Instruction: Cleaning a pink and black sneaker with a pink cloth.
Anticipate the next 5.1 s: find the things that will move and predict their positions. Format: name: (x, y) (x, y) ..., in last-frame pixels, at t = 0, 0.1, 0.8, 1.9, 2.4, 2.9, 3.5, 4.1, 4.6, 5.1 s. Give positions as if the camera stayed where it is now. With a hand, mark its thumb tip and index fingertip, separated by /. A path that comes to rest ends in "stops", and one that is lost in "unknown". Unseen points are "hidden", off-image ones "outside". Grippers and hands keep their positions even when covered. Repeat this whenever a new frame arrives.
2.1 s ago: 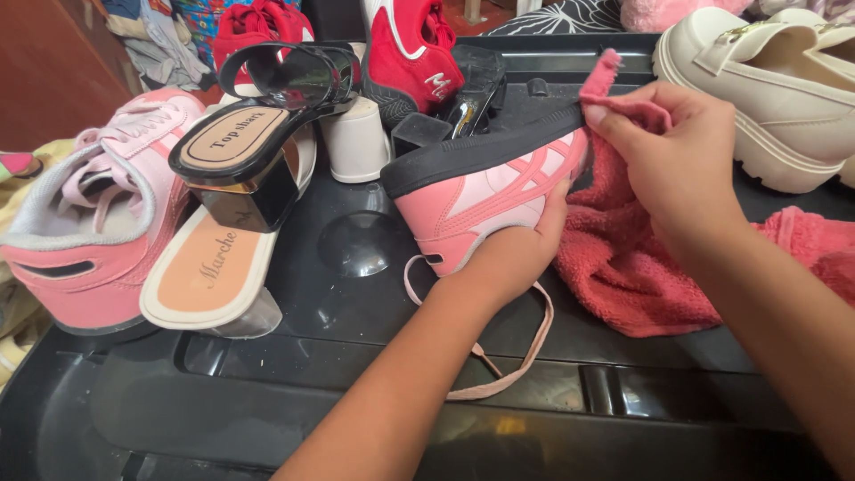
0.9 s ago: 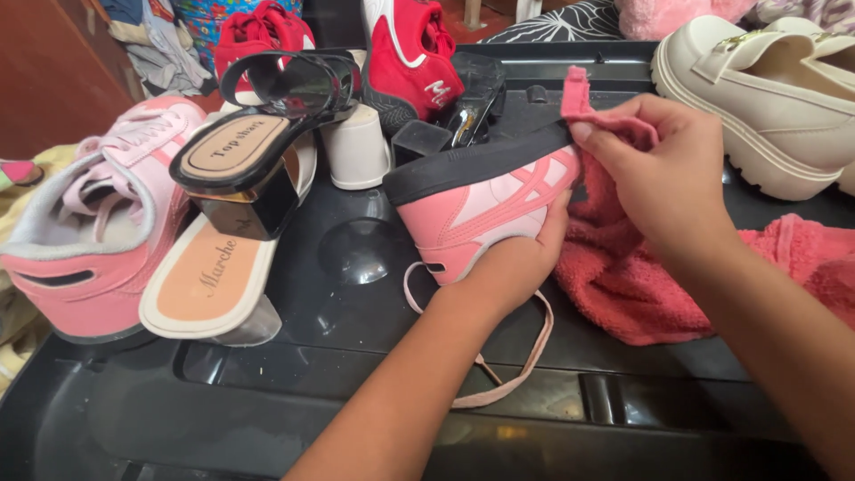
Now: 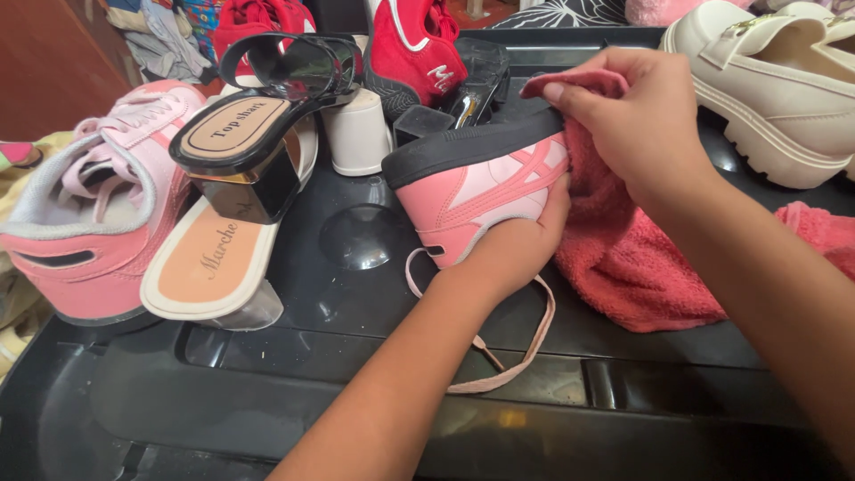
pink terry cloth: (631, 247) (631, 249) (629, 255) (628, 257) (626, 256) (625, 260) (624, 257) (622, 267) stops
right hand: (552, 90)/(559, 93) (563, 109)/(568, 110) (555, 121)/(558, 120) (546, 130)/(547, 127) (534, 125)/(534, 121) (527, 114)/(534, 96) (521, 114)/(531, 99) (512, 114)/(524, 99) (511, 113)/(521, 96) (519, 123)/(527, 104)

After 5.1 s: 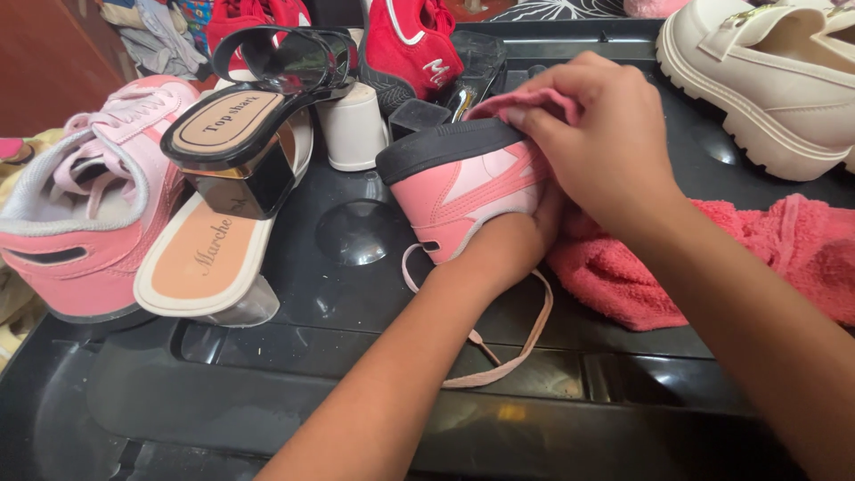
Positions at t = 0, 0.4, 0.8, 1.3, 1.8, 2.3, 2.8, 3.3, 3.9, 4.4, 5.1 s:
pink terry cloth: (617, 261) (617, 270) (619, 274) (710, 225) (705, 222) (695, 226) (701, 225) stops
left hand: (567, 180)/(547, 146) (567, 181)/(554, 147) (566, 183)/(557, 156) (566, 182)/(556, 157) (565, 182)/(559, 155) (563, 187)/(560, 162) (562, 188)/(557, 160) (565, 187)/(563, 160) (561, 198)/(549, 165) (562, 194)/(553, 164) (565, 189)/(556, 159)
right hand: (518, 115)/(526, 95) (532, 131)/(532, 109) (525, 124)/(527, 105) (512, 108)/(509, 91) (506, 109)/(509, 91) (502, 107)/(503, 91) (506, 116)/(512, 98) (510, 125)/(515, 109) (511, 133)/(515, 114) (507, 133)/(512, 116) (514, 136)/(518, 116)

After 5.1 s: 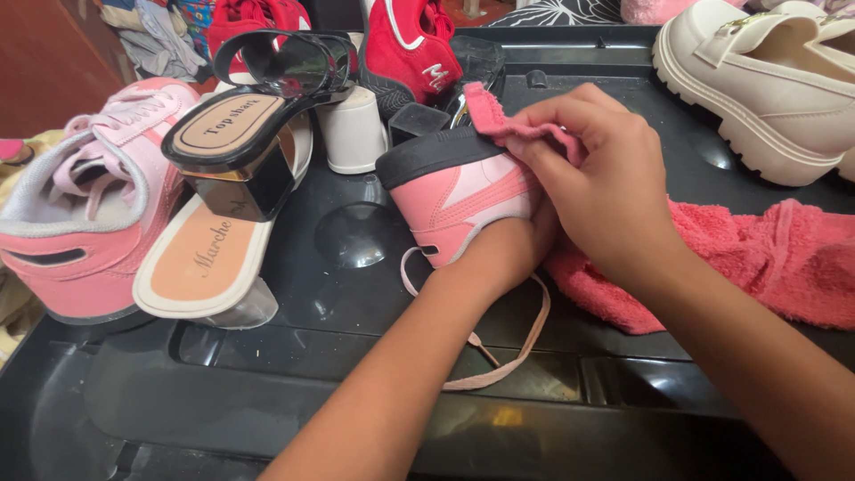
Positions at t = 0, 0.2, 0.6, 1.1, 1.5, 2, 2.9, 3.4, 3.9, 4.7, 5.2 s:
pink terry cloth: (703, 232) (694, 226) (701, 230) (701, 234) (694, 227) (692, 228) (622, 261) (693, 224) (688, 228) stops
left hand: (565, 192)/(555, 162) (561, 191)/(555, 167) (562, 196)/(552, 160) (562, 203)/(556, 177) (556, 208)/(548, 208) (556, 212)/(547, 215) (557, 207)/(550, 180) (554, 216)/(558, 204) (560, 224)/(570, 193) (551, 236)/(564, 230) (562, 224)/(575, 190)
right hand: (514, 139)/(519, 120) (502, 116)/(503, 101) (510, 137)/(516, 117) (506, 136)/(508, 118) (490, 113)/(489, 96) (486, 111)/(489, 95) (485, 119)/(482, 102) (485, 121)/(487, 106) (493, 134)/(499, 123) (484, 130)/(490, 113) (483, 138)/(486, 123)

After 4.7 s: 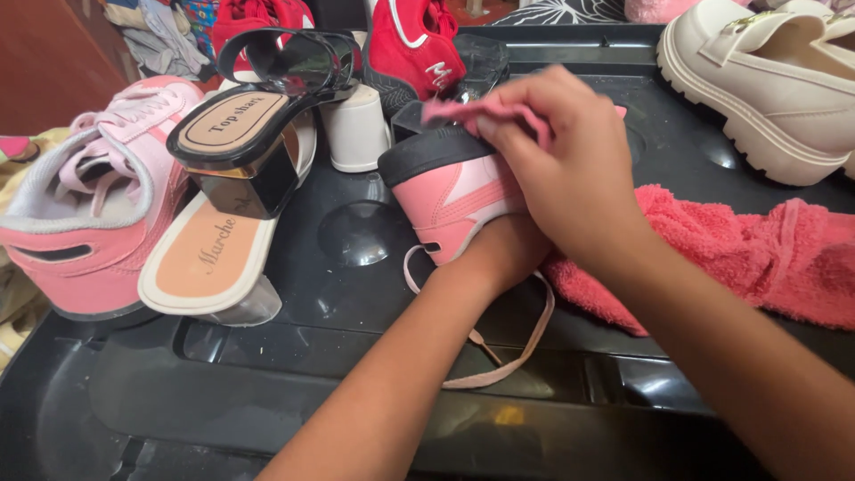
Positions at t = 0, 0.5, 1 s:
left hand: (551, 235)/(565, 228) (562, 223)/(575, 188) (560, 230)/(575, 190)
right hand: (484, 127)/(490, 111) (483, 135)/(486, 120) (478, 153)/(479, 136)

